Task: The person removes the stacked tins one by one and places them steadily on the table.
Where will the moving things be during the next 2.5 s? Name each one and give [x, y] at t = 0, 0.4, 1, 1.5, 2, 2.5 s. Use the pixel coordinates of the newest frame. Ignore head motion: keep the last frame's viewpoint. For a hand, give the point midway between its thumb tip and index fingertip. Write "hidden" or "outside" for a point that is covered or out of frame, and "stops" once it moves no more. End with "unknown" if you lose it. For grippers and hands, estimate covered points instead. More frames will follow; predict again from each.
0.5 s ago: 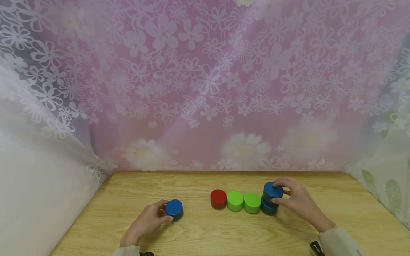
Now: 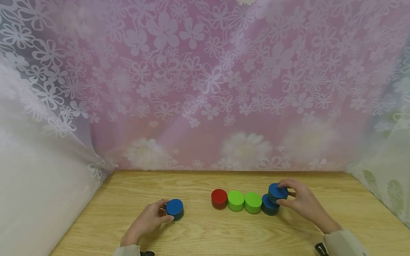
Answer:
round blue tin: [277, 193] [282, 193] [287, 195] [290, 199] [289, 205] [289, 206]
right hand: [279, 194] [283, 195] [289, 196] [291, 200] [290, 204] [289, 202]

